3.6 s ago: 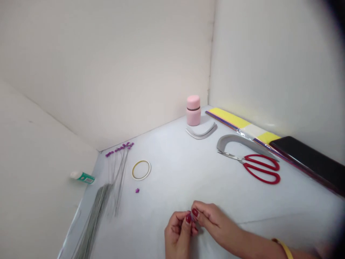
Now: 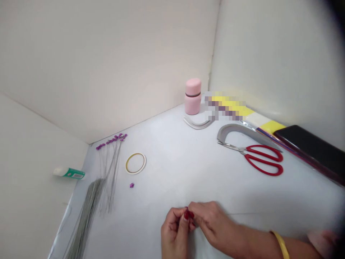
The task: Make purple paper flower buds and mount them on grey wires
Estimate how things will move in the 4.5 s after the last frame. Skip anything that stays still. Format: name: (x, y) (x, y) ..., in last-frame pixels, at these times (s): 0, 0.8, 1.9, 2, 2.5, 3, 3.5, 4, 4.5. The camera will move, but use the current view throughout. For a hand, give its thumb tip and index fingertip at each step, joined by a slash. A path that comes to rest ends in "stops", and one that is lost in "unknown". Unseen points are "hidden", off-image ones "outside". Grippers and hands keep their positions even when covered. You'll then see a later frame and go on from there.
single grey wire: (245, 214) (243, 212) (241, 207) (241, 206) (242, 205) (240, 202) (240, 202) (242, 207) (241, 203)
left hand: (187, 213)/(190, 216) (188, 212)/(188, 214) (188, 211)/(188, 214) (188, 211)/(189, 214) (186, 210)/(187, 209) (185, 210)/(185, 209) (185, 209)/(185, 208) (184, 209)/(184, 210) (185, 210)/(185, 214)
right hand: (192, 214)/(193, 228) (193, 215)/(192, 227) (195, 218)/(192, 229) (195, 219)/(192, 228) (187, 204)/(191, 222) (186, 208)/(190, 221) (190, 205)/(190, 223) (187, 211)/(192, 227) (193, 218)/(194, 233)

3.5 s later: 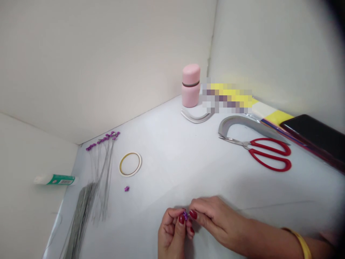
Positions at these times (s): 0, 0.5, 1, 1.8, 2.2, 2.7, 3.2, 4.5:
purple paper flower bud: (186, 214) (186, 218) (188, 219) (189, 220) (186, 215) (182, 214) (182, 216) (181, 224)
single grey wire: (249, 207) (253, 214) (249, 207) (248, 205) (247, 206) (246, 203) (247, 210) hidden
left hand: (186, 216)/(186, 214) (185, 217)/(185, 217) (186, 218)/(186, 221) (188, 220)/(189, 227) (186, 216)/(186, 219) (182, 214)/(183, 213) (180, 215)/(183, 214) (179, 226)/(187, 222)
right hand: (191, 212)/(193, 232) (189, 221)/(195, 238) (195, 226)/(197, 241) (193, 222)/(195, 241) (191, 218)/(193, 235) (193, 214)/(193, 230) (193, 216)/(192, 230) (189, 221)/(192, 229)

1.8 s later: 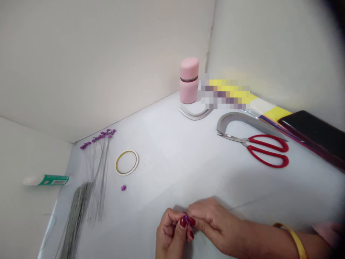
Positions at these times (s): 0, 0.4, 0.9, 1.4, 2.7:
purple paper flower bud: (187, 219) (184, 214) (180, 213) (180, 215) (179, 223)
left hand: (186, 219)/(187, 226) (184, 215)/(184, 218) (180, 213)/(181, 212) (178, 214)/(180, 212) (177, 226)/(185, 220)
right hand: (191, 221)/(193, 240) (189, 217)/(191, 233) (191, 212)/(191, 228) (191, 215)/(190, 229) (187, 219)/(190, 228)

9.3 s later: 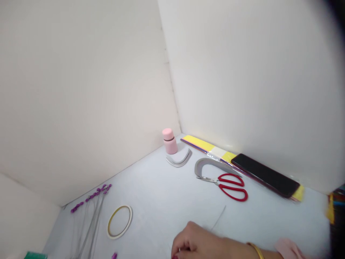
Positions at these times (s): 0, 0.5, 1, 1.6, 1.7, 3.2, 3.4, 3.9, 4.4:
single grey wire: (212, 227) (209, 246) (211, 248) outside outside (175, 222) (176, 221) (177, 218) (177, 217)
right hand: outside outside outside outside outside (175, 207)/(179, 212) (175, 207)/(179, 211) (174, 203)/(177, 208) (174, 204)/(177, 208)

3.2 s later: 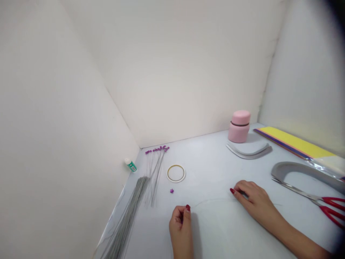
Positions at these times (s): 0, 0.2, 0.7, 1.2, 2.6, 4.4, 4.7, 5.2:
purple paper flower bud: hidden hidden hidden hidden (206, 222) hidden (194, 223) (201, 229)
single grey wire: (232, 199) (233, 199) (234, 197) (234, 196) (263, 227) (253, 222) (246, 222) (246, 222)
left hand: (189, 204)/(190, 216) (189, 204)/(191, 216) (190, 204)/(193, 213) (190, 203)/(193, 212) (202, 216)/(201, 233) (196, 211)/(198, 216) (177, 205)/(189, 199) (181, 211)/(196, 202)
right hand: (232, 188)/(235, 195) (232, 188)/(235, 194) (232, 185)/(233, 191) (232, 186)/(233, 191) (218, 226)/(209, 226) (222, 223)/(220, 218) (231, 197)/(225, 201) (206, 233)/(202, 231)

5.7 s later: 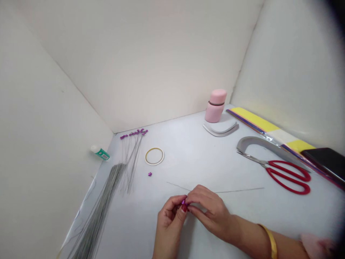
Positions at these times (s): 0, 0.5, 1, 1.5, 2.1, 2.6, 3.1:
left hand: (185, 204)/(187, 198) (185, 206)/(179, 198) (181, 203)/(187, 202) (185, 205)/(189, 204) (184, 208)/(191, 200) (180, 205)/(187, 202) (182, 205)/(188, 203)
right hand: (190, 206)/(186, 206) (191, 205)/(184, 205) (187, 202)/(186, 204) (187, 197)/(190, 207) (187, 194)/(190, 206) (189, 202)/(183, 203) (189, 202)/(184, 207)

